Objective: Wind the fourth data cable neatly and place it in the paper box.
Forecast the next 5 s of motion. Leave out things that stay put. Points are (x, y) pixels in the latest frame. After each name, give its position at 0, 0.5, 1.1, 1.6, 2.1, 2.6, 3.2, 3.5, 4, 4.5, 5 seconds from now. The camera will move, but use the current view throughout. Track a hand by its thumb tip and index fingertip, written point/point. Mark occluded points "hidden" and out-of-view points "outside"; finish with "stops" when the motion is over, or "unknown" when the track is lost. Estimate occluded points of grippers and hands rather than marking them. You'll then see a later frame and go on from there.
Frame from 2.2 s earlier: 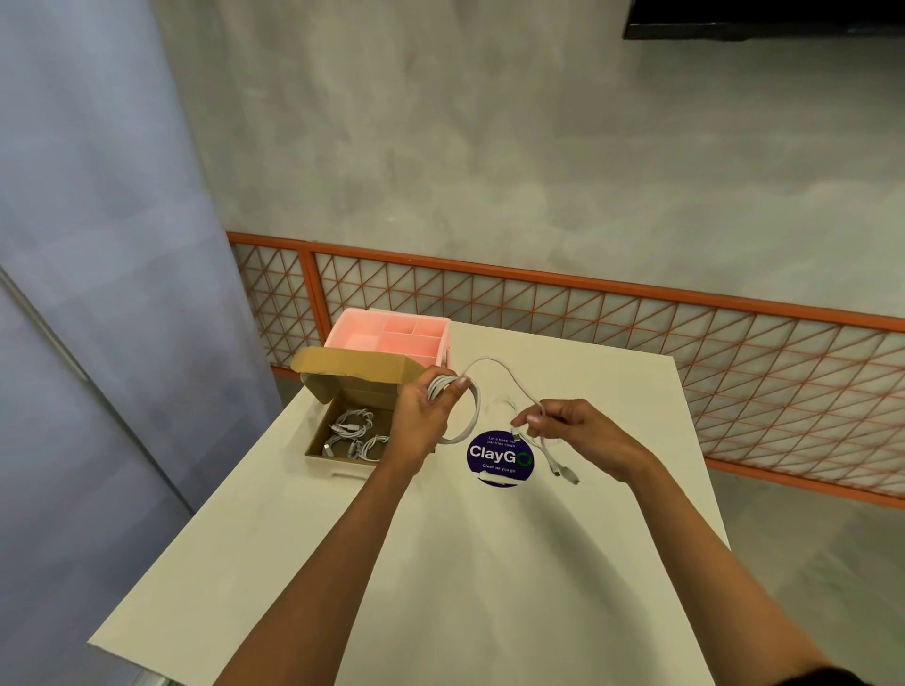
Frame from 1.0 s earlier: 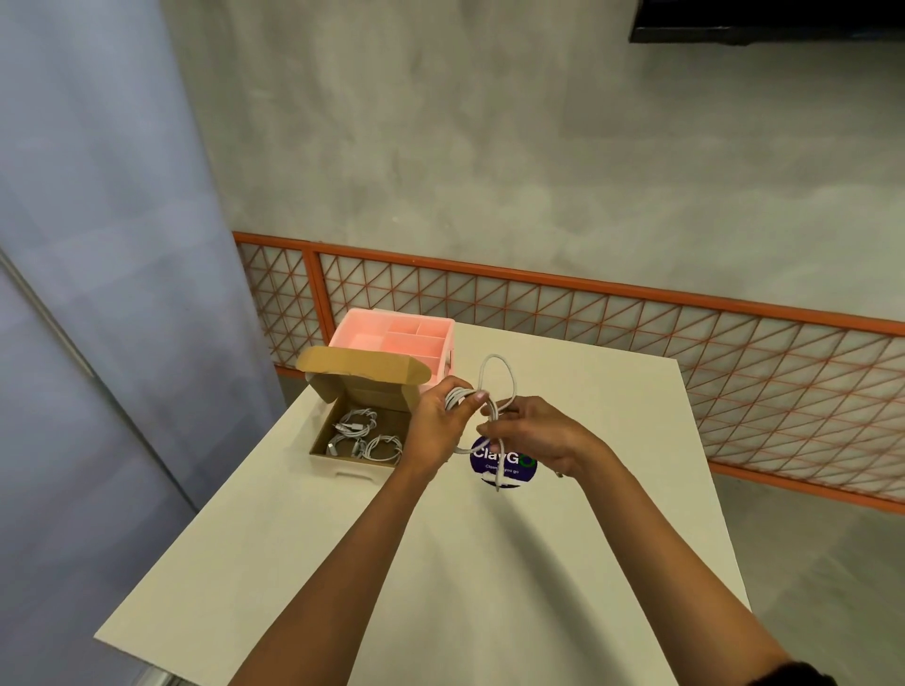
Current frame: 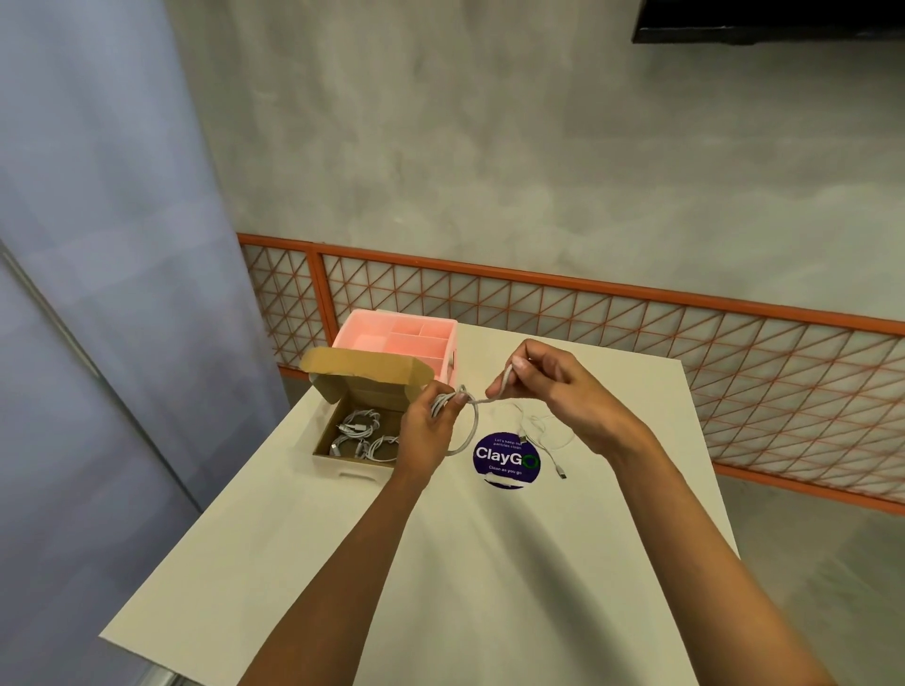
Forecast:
thick white data cable: (460, 416) (469, 415) (485, 423) (487, 424) (468, 407) (480, 410) (478, 407) (474, 405) (462, 406) (452, 405) (468, 408)
left hand: (463, 391)/(459, 399) (466, 390)/(470, 403) (464, 404)/(479, 415) (509, 414)/(486, 403) (473, 382)/(478, 383) (484, 386)/(491, 393) (486, 383)/(491, 388) (480, 380)/(482, 386) (467, 379)/(466, 377) (458, 374)/(453, 380) (448, 383)/(456, 389)
right hand: (514, 356)/(502, 377) (552, 340)/(535, 359) (593, 346)/(574, 353) (583, 345)/(564, 352) (561, 368)/(550, 368) (530, 377)/(528, 382) (489, 395)/(476, 411) (491, 416)/(496, 409) (497, 406)/(477, 412) (525, 389)/(504, 395) (577, 367)/(554, 358)

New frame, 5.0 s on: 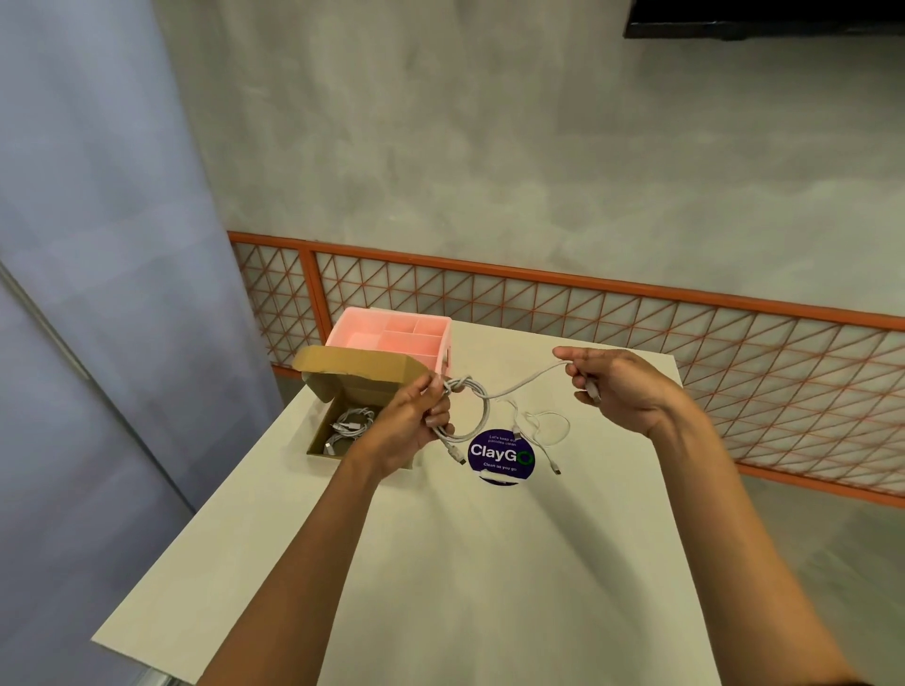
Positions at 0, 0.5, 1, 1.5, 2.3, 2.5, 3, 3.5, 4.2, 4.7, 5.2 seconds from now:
left hand: (443, 381)/(450, 387) (486, 416)/(483, 391) (477, 398)/(468, 383) (487, 396)/(476, 382) (484, 388)/(473, 377) (488, 392)/(477, 380) (485, 388)/(478, 381) (480, 391)/(471, 382) (477, 399)/(458, 390) (477, 389)/(471, 375) (492, 408)/(482, 384)
right hand: (572, 363)/(548, 355) (532, 377)/(531, 377) (537, 388)/(535, 395) (523, 382)/(519, 383) (480, 404)/(472, 415) (479, 428)/(480, 423) (481, 431)/(494, 435) (490, 427)/(492, 427) (489, 423)/(471, 420) (529, 408)/(507, 414) (520, 402)/(516, 420)

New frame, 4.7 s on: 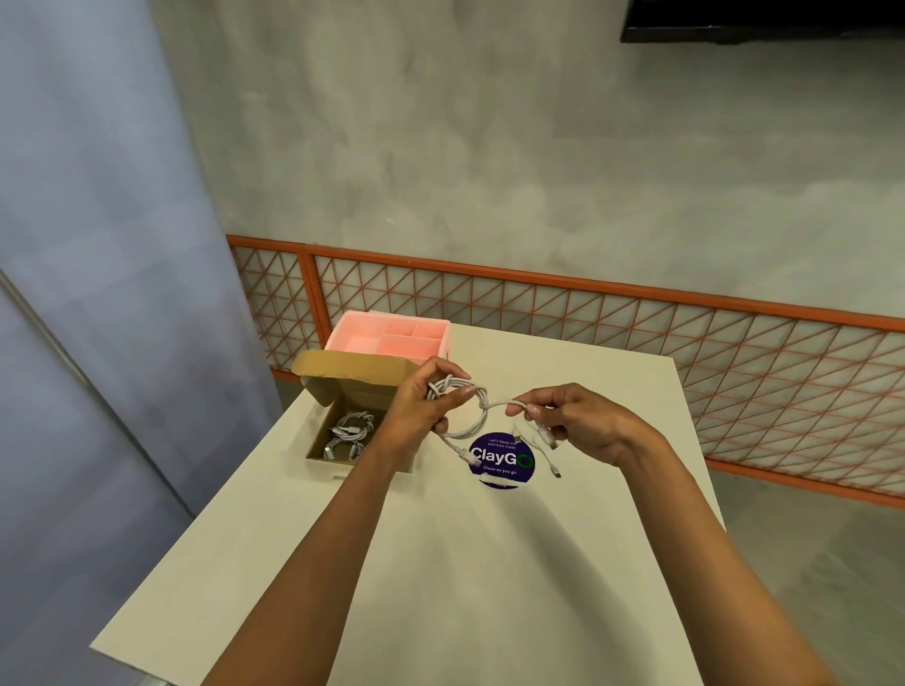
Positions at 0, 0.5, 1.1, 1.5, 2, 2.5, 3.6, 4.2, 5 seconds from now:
thick white data cable: (461, 406) (468, 411) (475, 400) (477, 399) (479, 392) (487, 392) (472, 411) (464, 408) (476, 393)
left hand: (476, 392)/(469, 379) (491, 411)/(481, 388) (500, 390)/(479, 372) (500, 391)/(497, 371) (498, 381)/(485, 372) (494, 381)/(486, 371) (493, 389)/(485, 384) (481, 382)/(471, 379) (496, 371)/(486, 364)
right hand: (527, 411)/(506, 417) (519, 405)/(515, 423) (515, 406)/(511, 406) (516, 394)/(508, 394) (516, 387)/(508, 381) (523, 384)/(516, 379) (487, 421)/(490, 393) (480, 410)/(496, 393) (483, 411)/(487, 400)

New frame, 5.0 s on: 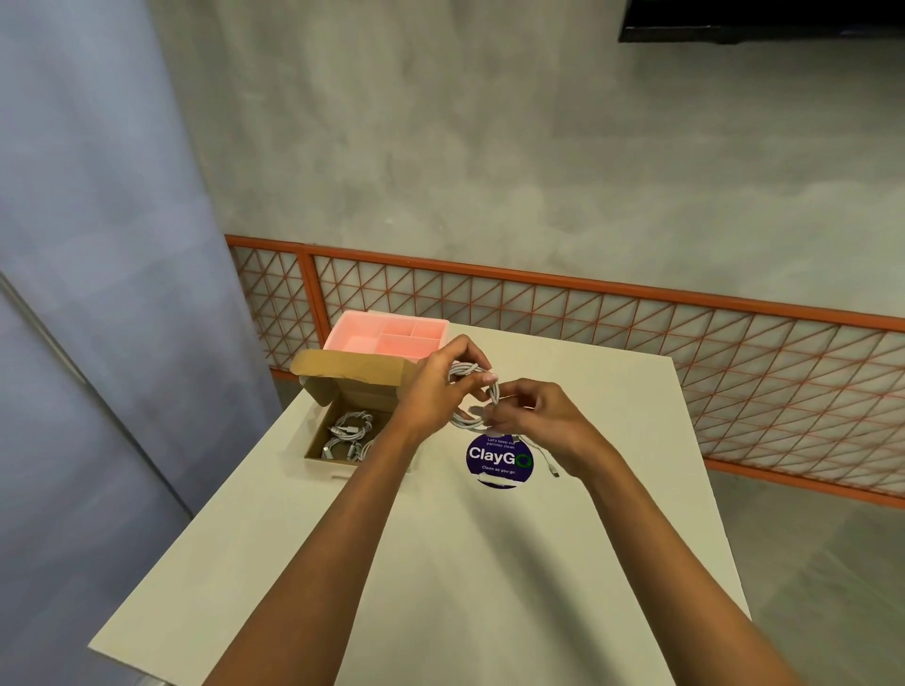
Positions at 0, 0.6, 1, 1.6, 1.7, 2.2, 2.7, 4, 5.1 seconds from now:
thick white data cable: (474, 393) (493, 372) (495, 378) (491, 374) (490, 378) (480, 377) (490, 379) (482, 420) (365, 426)
left hand: (494, 371)/(484, 365) (488, 395)/(493, 382) (487, 392)/(488, 382) (489, 389)/(485, 384) (490, 395)/(487, 390) (474, 392)/(473, 382) (482, 390)/(488, 385) (460, 412)/(465, 415) (351, 430)/(348, 420)
right hand: (481, 411)/(485, 401) (501, 392)/(504, 390) (496, 399)/(500, 404) (496, 390)/(498, 395) (499, 393)/(499, 393) (489, 388)/(501, 373) (510, 374)/(519, 368) (500, 410)/(502, 411) (378, 426)/(377, 419)

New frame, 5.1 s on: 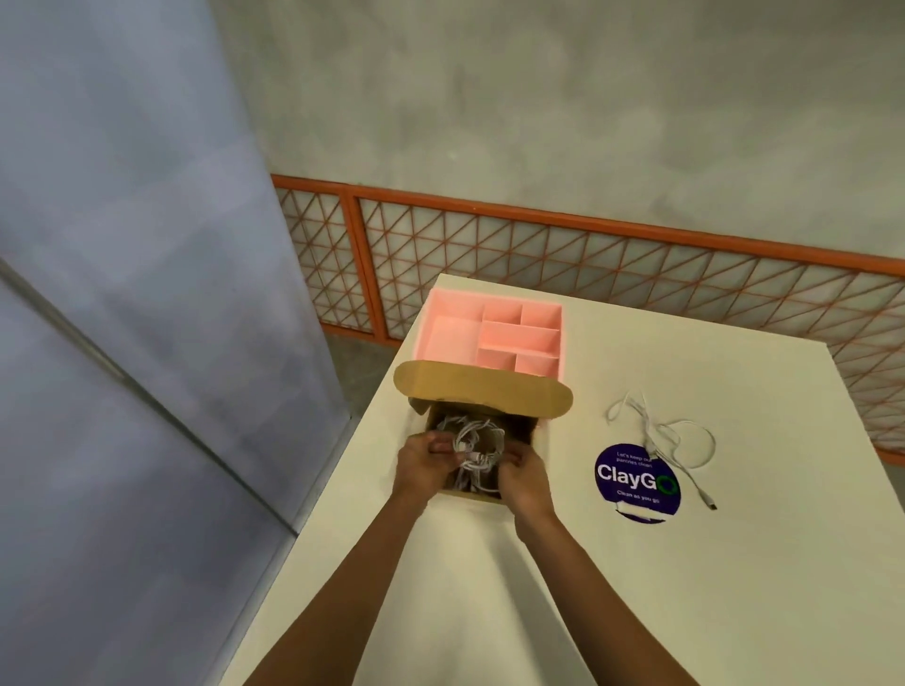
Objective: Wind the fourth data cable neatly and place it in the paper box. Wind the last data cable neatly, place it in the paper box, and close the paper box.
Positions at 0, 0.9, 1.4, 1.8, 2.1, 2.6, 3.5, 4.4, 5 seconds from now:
thin white data cable: (665, 437) (665, 437) (665, 437) (665, 437) (671, 429) (672, 431) (723, 487) (861, 483) (721, 514)
left hand: (468, 455)/(460, 439) (481, 441)/(478, 427) (635, 487)/(628, 486) (632, 422)/(626, 395) (648, 391)/(639, 401) (644, 364)/(651, 384) (683, 410)/(704, 435) (711, 465)/(718, 505) (671, 406)/(688, 391)
right hand: (505, 453)/(496, 440) (510, 448)/(493, 436) (646, 488)/(632, 494) (683, 466)/(670, 462) (668, 461)/(657, 458) (690, 473)/(681, 472) (736, 486)/(738, 493) (844, 413)/(823, 404) (716, 524)/(707, 531)

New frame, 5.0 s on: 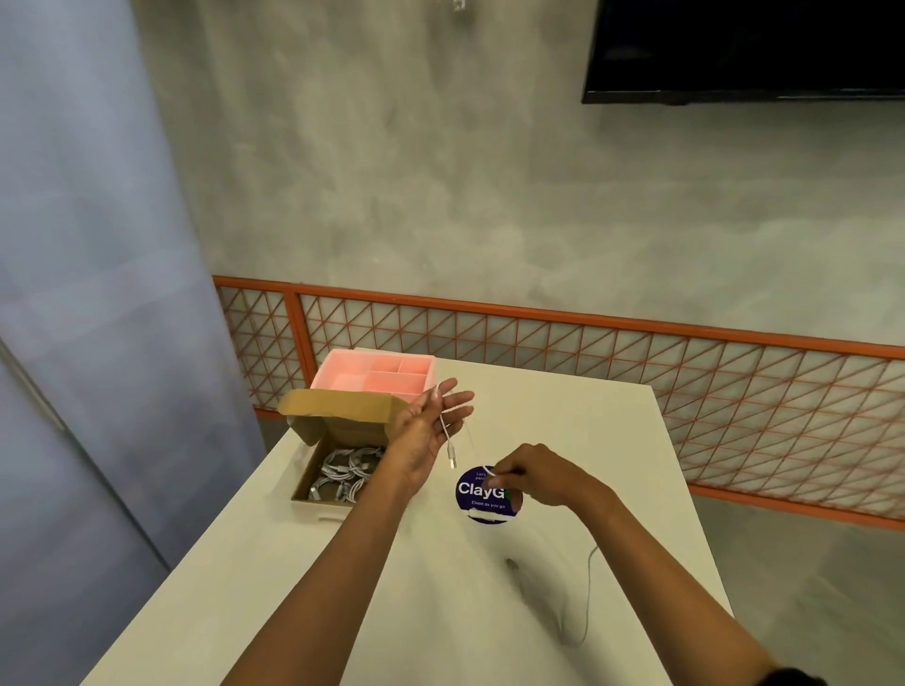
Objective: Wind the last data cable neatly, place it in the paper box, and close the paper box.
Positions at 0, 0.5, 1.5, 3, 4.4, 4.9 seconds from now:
thin white data cable: (488, 470) (538, 457) (477, 426) (484, 434) (468, 436) (483, 451)
left hand: (441, 390)/(458, 383) (473, 413)/(491, 428) (448, 388)/(470, 384) (465, 405)/(472, 426) (453, 393)/(468, 382) (488, 428)/(505, 431)
right hand: (490, 481)/(492, 492) (481, 401)/(494, 417) (494, 435)/(487, 457) (490, 405)/(482, 443) (475, 462)/(478, 499) (489, 405)/(512, 439)

